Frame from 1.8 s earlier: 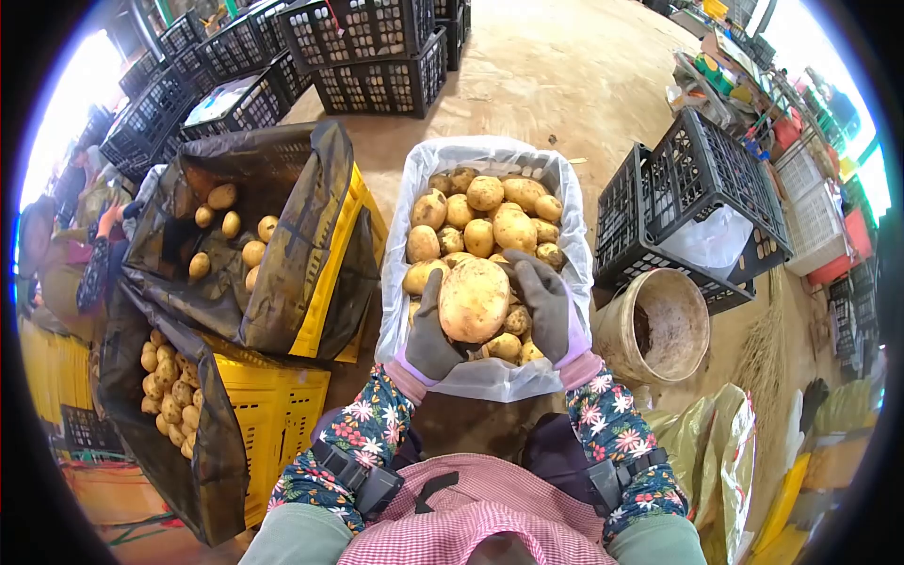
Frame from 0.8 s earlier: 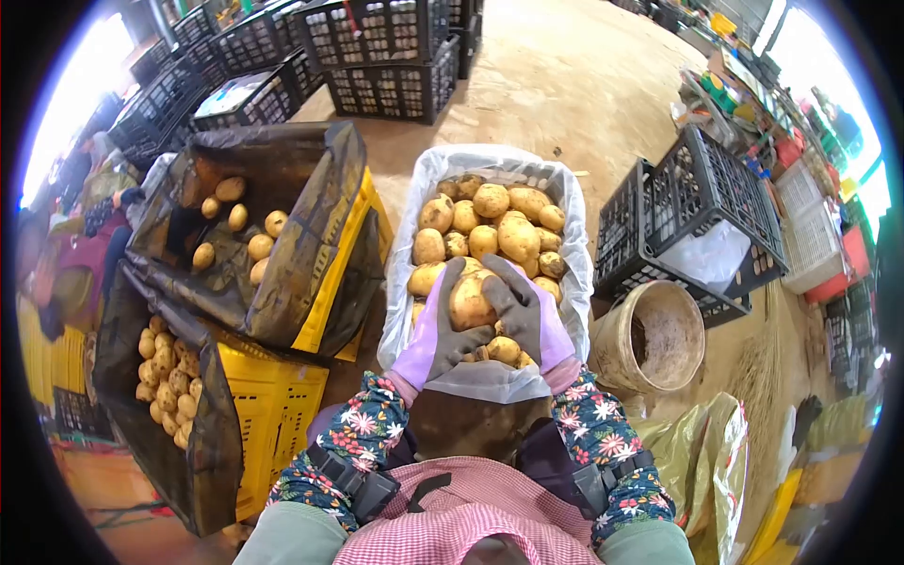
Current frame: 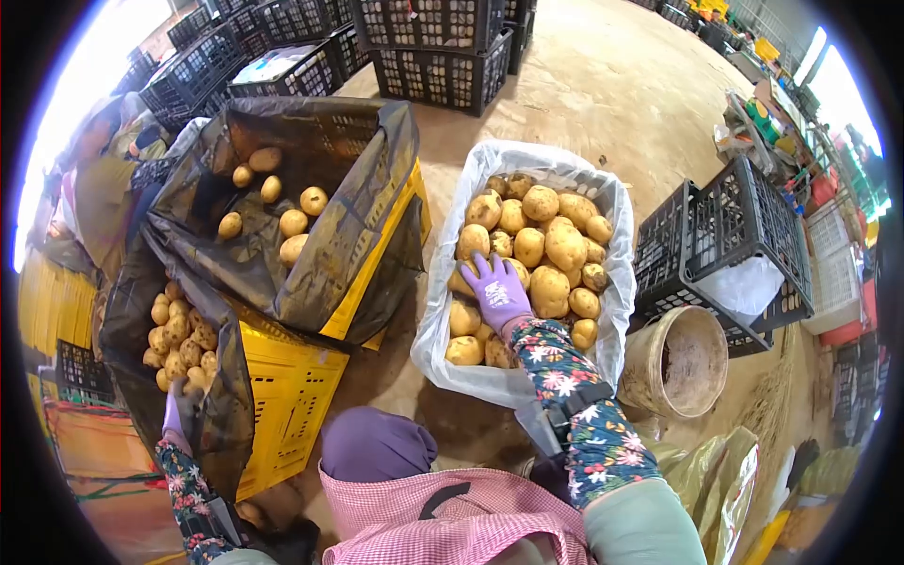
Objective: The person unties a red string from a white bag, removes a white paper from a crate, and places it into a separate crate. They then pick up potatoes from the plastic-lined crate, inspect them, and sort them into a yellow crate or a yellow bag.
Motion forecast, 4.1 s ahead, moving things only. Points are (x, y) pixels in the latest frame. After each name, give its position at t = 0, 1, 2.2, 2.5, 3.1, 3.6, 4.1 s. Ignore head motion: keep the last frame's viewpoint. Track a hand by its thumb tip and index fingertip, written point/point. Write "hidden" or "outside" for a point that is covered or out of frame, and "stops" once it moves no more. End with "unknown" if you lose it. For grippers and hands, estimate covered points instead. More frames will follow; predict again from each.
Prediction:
large oblong yellow potato: (469, 278) (539, 315) (547, 306) (542, 305) (542, 293) (547, 285) (537, 311)
left hand: (186, 378)/(184, 368) (520, 291)/(539, 285) (545, 303)/(532, 271) (528, 308)/(524, 275) (539, 295)/(529, 265) (541, 294)/(538, 266) (556, 346)/(547, 284)
right hand: (484, 290)/(466, 266) (549, 311)/(546, 281) (577, 289)/(548, 287) (575, 286)/(549, 289) (573, 276)/(553, 278) (577, 280)/(559, 270) (550, 299)/(555, 282)

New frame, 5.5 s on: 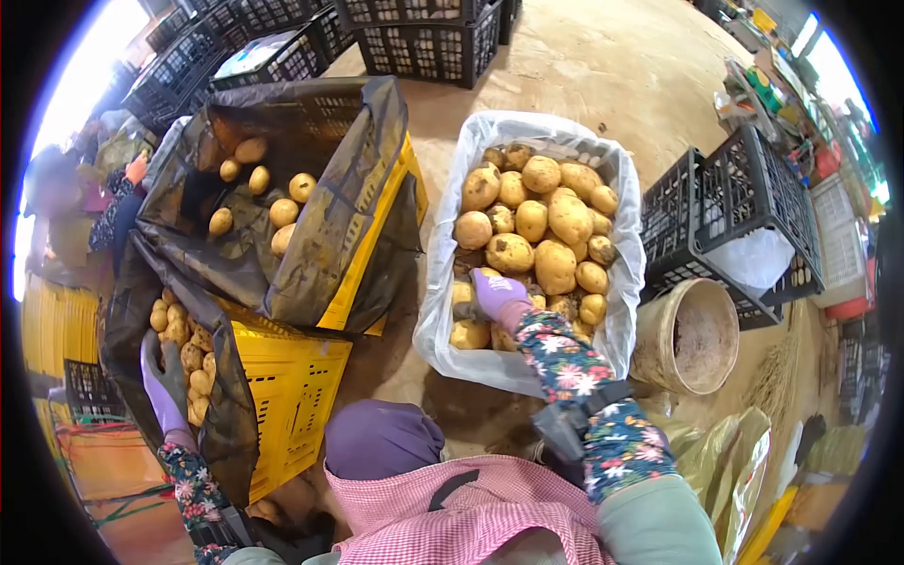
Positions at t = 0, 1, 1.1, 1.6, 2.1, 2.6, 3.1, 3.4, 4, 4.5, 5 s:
mud-patched potato: (470, 294) (547, 306) (553, 310) (539, 301) (550, 308) (552, 288) (524, 300) (529, 300) (532, 309) (543, 298) (534, 306)
left hand: (171, 348)/(158, 335) (570, 336)/(556, 279) (568, 339)/(557, 283) (555, 331)/(547, 272) (568, 329)/(553, 269) (511, 266)/(538, 267) (539, 310)/(534, 269) (535, 299)/(542, 270) (521, 277)/(538, 279) (516, 274)/(538, 269) (510, 274)/(544, 276)
right hand: (469, 291)/(477, 277) (557, 285)/(564, 272) (565, 274)/(572, 272) (562, 284)/(558, 289) (565, 281)/(539, 272) (556, 298)/(560, 252) (536, 298)/(548, 263) (542, 298)/(544, 269) (557, 294)/(548, 280) (538, 306)/(544, 263) (540, 294)/(540, 270)

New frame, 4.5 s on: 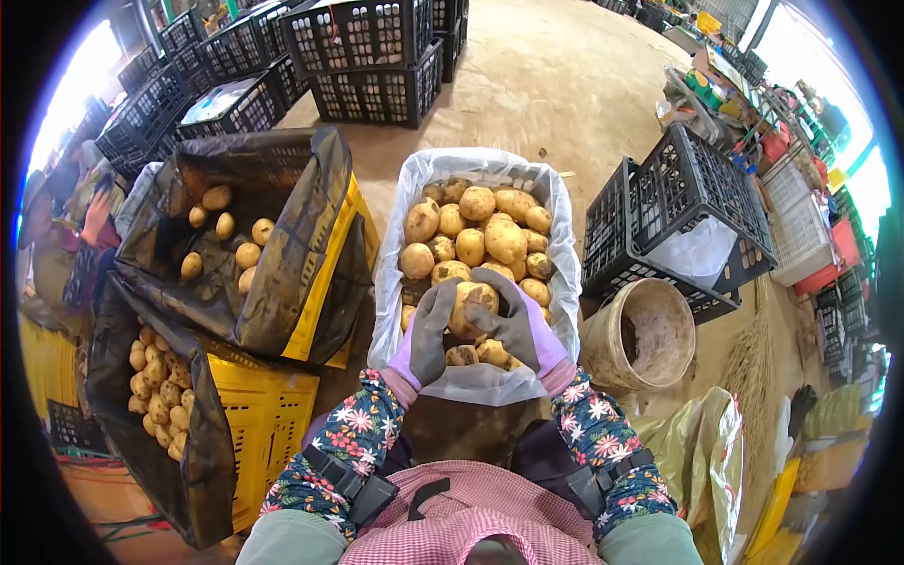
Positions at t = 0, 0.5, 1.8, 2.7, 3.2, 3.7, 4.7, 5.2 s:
mud-patched potato: (472, 309) (467, 318) (466, 325) (453, 311) (446, 329) (484, 342) (502, 354) (502, 355)
nested black crates with plastic liner: (677, 225) (677, 225) (677, 225) (677, 225) (677, 225) (677, 225) (687, 230) (731, 283)
left hand: (443, 289)/(466, 285) (441, 292)/(475, 292) (463, 319)/(465, 297) (438, 290)/(460, 302) (440, 310)/(447, 298) (488, 339)/(483, 312) (505, 371)/(510, 330) (509, 377)/(508, 339)
right hand: (467, 316)/(470, 279) (468, 306)/(469, 286) (479, 306)/(476, 296) (467, 326)/(466, 284) (544, 291)/(562, 270) (610, 369)/(611, 364) (641, 235)/(627, 240) (751, 338)/(753, 340)

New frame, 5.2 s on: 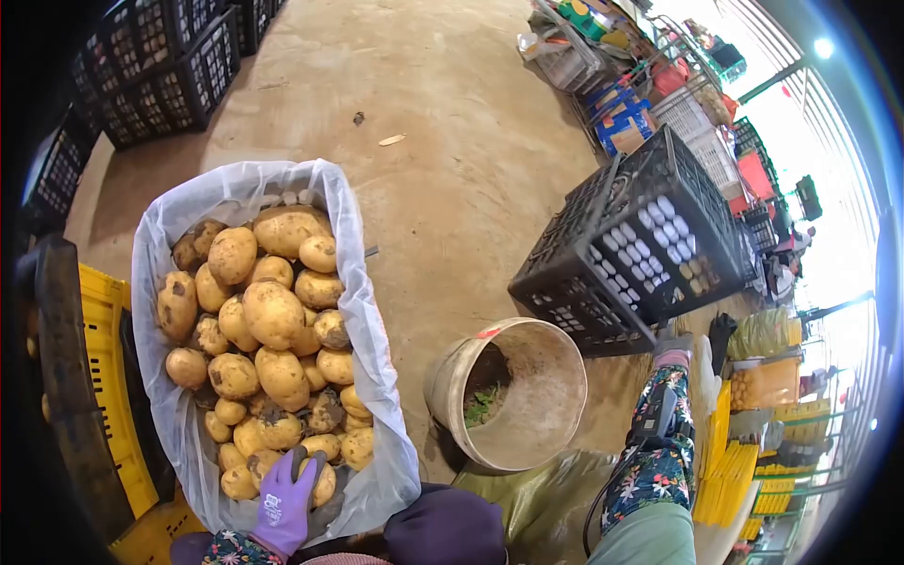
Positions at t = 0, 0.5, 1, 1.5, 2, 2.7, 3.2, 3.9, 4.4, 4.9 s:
mud-patched potato: (318, 482) (319, 483) (320, 477) (324, 474) (327, 477) (314, 476) hidden hidden hidden (243, 458)
nested black crates with plastic liner: (630, 247) (646, 253) (645, 259) (652, 279) (628, 234) (630, 224) stops
left hand: (338, 505)/(318, 459) (332, 498)/(316, 454) (334, 497)/(315, 456) (335, 495)/(322, 457) (343, 492)/(329, 457) (332, 488)/(313, 451) (531, 254)/(540, 217) outside/(300, 558) (220, 527)/(206, 487) (251, 478)/(239, 426)
right hand: (666, 324)/(668, 322) (591, 255)/(610, 256) (596, 293)/(606, 287) (637, 360)/(624, 365) (628, 292)/(625, 292) (616, 266)/(618, 268) (766, 210)/(757, 198) outside (263, 550)/(268, 517) outside

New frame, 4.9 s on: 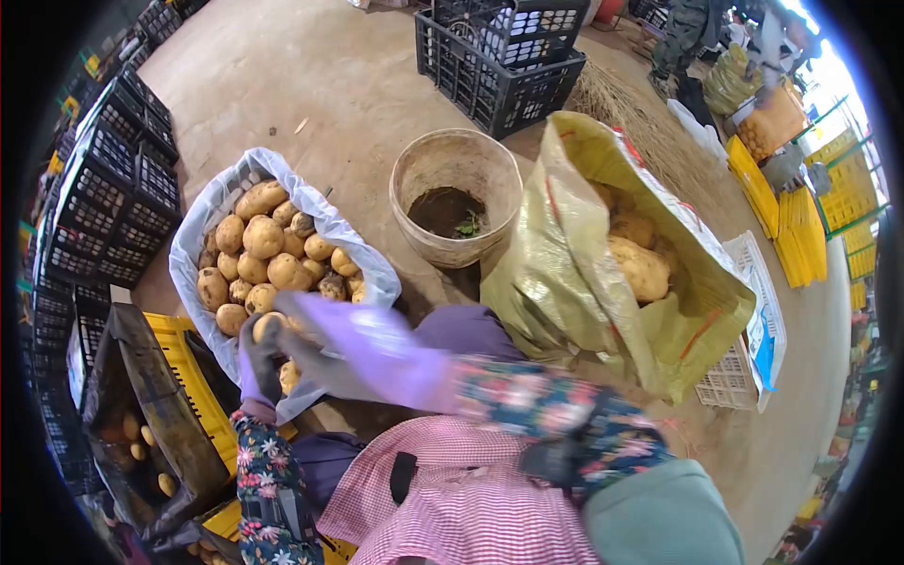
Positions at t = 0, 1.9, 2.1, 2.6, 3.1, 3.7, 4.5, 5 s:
yellow-green woven sack with red string: (614, 261) (629, 231) (632, 226) (679, 210) (663, 223) (638, 233) (689, 224) (760, 239)
left hand: (274, 335)/(263, 313) (563, 158)/(567, 163) (539, 167)/(525, 134) (616, 207)/(633, 147) (544, 118)/(545, 112) (489, 212)/(474, 199) (576, 198)/(569, 210) (752, 156)/(750, 164)
right hand: (307, 344)/(308, 320) (698, 325)/(692, 318) (700, 332)/(689, 334) (756, 292)/(759, 309) (730, 335)/(727, 344) (741, 231)/(730, 226) (799, 308)/(800, 337) (853, 302)/(850, 323)

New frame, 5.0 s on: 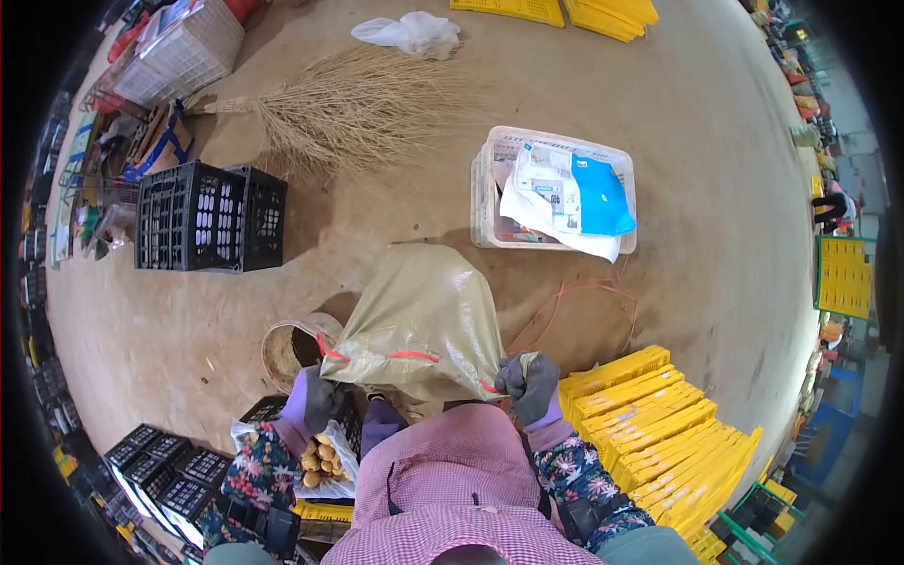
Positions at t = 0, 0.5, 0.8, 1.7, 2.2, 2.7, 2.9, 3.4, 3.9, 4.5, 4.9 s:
yellow-green woven sack with red string: (421, 328) (472, 279) (472, 275) (442, 309) (438, 289) (438, 289) (438, 289) (438, 289) (482, 263) (480, 291) (476, 269)
small woven-seat stool: (480, 429) (480, 429) (480, 429) (480, 429) (480, 429) (481, 453) (469, 450) hidden hidden hidden hidden
left hand: (343, 388)/(348, 380) (462, 297)/(460, 301) (446, 302)/(443, 300) (350, 519)/(355, 514) (331, 505)/(327, 502) (329, 502)/(326, 499) (318, 506)/(315, 504) (322, 511)/(315, 508) (402, 464)/(394, 449) (467, 444)/(470, 411) (427, 371)/(442, 355)
right hand: (539, 348)/(526, 384) (581, 282)/(575, 276) (587, 253)/(572, 253) (380, 467)/(377, 448) (405, 431)/(407, 430) (461, 433)/(465, 430) (449, 434)/(452, 430) (416, 451)/(415, 448) (489, 327)/(496, 287) (475, 425)/(472, 420) (551, 343)/(550, 322)

